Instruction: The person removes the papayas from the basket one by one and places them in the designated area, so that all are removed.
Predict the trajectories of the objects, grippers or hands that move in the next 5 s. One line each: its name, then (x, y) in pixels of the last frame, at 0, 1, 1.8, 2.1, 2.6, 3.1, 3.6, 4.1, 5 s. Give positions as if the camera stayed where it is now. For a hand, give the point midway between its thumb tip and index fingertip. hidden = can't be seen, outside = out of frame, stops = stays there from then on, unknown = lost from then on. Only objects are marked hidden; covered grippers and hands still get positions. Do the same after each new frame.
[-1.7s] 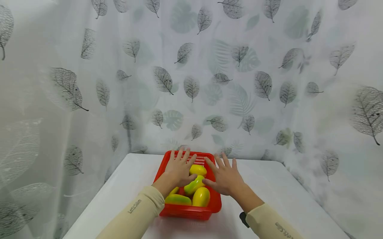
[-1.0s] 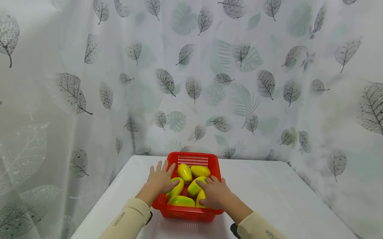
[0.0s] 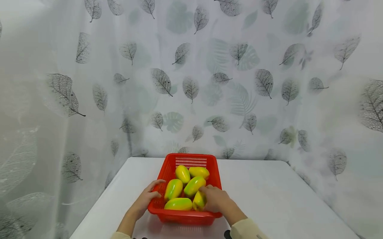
yellow-green papaya: (199, 200) (198, 201) (198, 200) (198, 191) (207, 169) (226, 172) (227, 183) (227, 189) (227, 189)
right hand: (201, 201) (200, 202) (199, 201) (198, 192) (208, 171) (227, 173) (229, 184) (227, 190) (226, 188)

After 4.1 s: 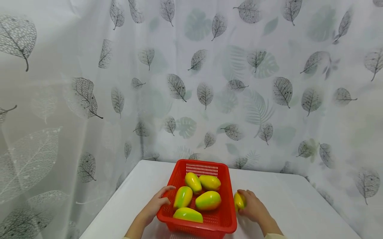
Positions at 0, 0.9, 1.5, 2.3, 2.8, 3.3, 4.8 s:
right hand: (240, 202) (239, 200) (225, 182) (198, 210) (198, 215) (198, 218) (196, 210)

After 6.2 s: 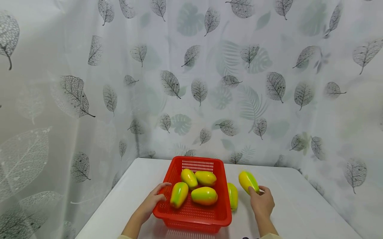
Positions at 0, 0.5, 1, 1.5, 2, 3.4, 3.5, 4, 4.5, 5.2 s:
yellow-green papaya: (249, 183) (248, 194) (247, 195) (248, 196) stops
right hand: (258, 188) (257, 200) (255, 202) (255, 202) (260, 194) (207, 177) (204, 178) (201, 189) (199, 197) (199, 194)

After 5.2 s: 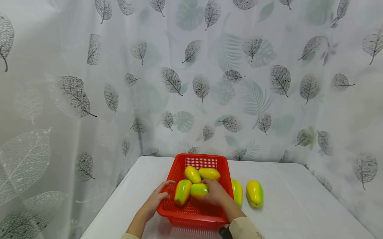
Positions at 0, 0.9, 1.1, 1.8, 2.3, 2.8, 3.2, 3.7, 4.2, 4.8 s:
yellow-green papaya: (200, 191) (204, 179) (210, 175) (242, 167) (265, 173) (275, 187) (273, 195) stops
right hand: (202, 191) (205, 180) (212, 175) (244, 167) (269, 173) (280, 189) (279, 196) (277, 196) (278, 191) (262, 178)

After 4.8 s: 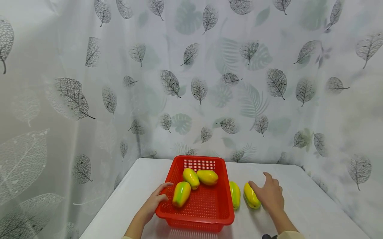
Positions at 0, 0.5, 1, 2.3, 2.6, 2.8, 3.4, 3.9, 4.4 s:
yellow-green papaya: (181, 194) (181, 194) (181, 194) (181, 194) (181, 193) (181, 193) (180, 196) (183, 202) (185, 200)
right hand: (259, 179) (240, 173) (216, 175) (187, 192) (185, 190) (185, 190) (181, 193) (179, 202) (182, 200)

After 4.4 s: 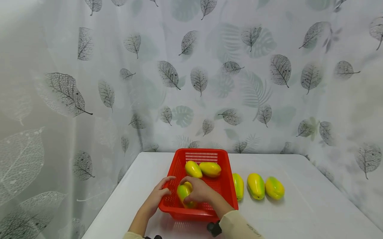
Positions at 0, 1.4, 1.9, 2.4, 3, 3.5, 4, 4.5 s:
yellow-green papaya: (187, 195) (210, 179) (230, 173) (253, 171) (284, 175) (297, 184) (299, 193) (297, 195)
right hand: (184, 194) (208, 177) (229, 170) (252, 167) (283, 169) (294, 178) (296, 188) (296, 189)

